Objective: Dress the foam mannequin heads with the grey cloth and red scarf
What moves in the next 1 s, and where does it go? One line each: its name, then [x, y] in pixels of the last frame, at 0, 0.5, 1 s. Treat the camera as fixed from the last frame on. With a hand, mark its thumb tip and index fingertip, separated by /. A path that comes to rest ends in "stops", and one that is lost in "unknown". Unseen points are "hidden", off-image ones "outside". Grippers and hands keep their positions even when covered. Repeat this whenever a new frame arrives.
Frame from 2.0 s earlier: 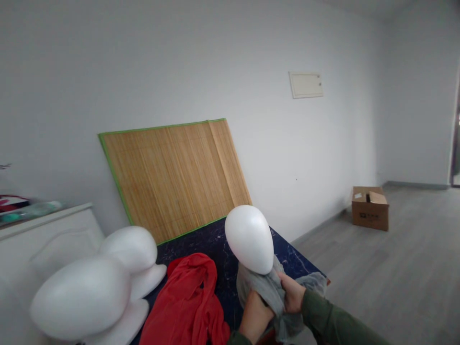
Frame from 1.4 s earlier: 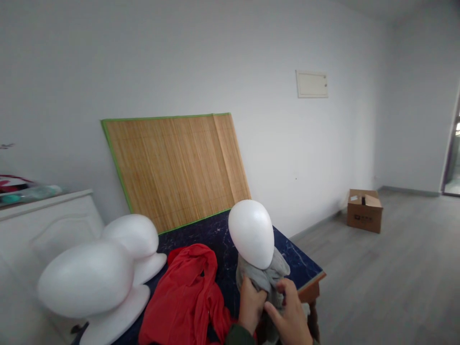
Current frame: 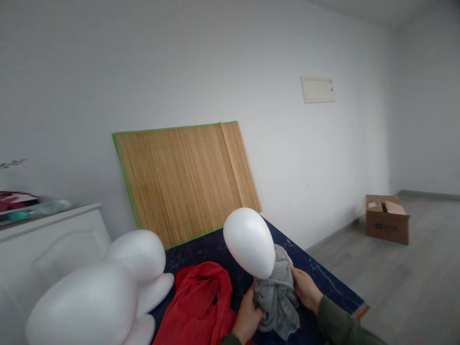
white foam mannequin head: [252, 247] [255, 226] [257, 212]
grey cloth: [277, 295] [264, 262] [258, 243]
left hand: [268, 303]/[265, 277] [270, 327]/[264, 288] [271, 327]/[268, 293]

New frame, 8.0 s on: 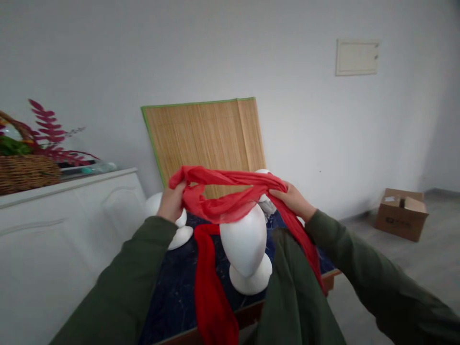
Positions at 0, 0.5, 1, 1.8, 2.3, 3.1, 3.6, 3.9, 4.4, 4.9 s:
coral red scarf: [226, 192] [213, 237] [226, 283] [226, 293] [224, 289] [224, 299] [223, 300] [229, 300] [227, 299] [238, 293]
left hand: [187, 182]/[188, 181] [217, 230]/[218, 224] [226, 272]/[232, 269] [228, 275]/[234, 273] [226, 275]/[229, 275] [229, 279]/[235, 268] [231, 283]/[235, 269] [231, 282]/[238, 274] [236, 287]/[243, 280] [241, 289]/[246, 275]
right hand: [271, 194]/[267, 188] [265, 238]/[266, 233] [269, 270]/[268, 262] [248, 282]/[242, 291] [253, 281]/[246, 283] [275, 256]/[275, 247] [276, 265]/[274, 263] [267, 289]/[268, 293] [238, 309]/[228, 310] [244, 307]/[241, 303]

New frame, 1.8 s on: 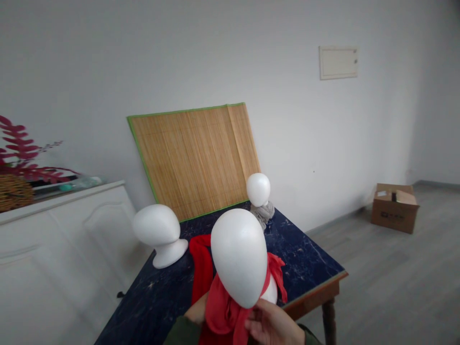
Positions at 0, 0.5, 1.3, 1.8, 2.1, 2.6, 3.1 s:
coral red scarf: [226, 314] [224, 310] [224, 321] [223, 321] [230, 322] [228, 322] [239, 312]
left hand: [227, 292]/[234, 289] [225, 292]/[229, 293] [229, 297]/[234, 283] [231, 302]/[235, 285] [231, 301]/[238, 290] [237, 306]/[245, 297] [242, 308]/[247, 290]
right hand: [250, 298]/[244, 309] [255, 297]/[248, 299] [277, 264]/[275, 254] [279, 274]/[276, 272] [271, 304]/[273, 309] [241, 332]/[230, 335] [248, 328]/[244, 323]

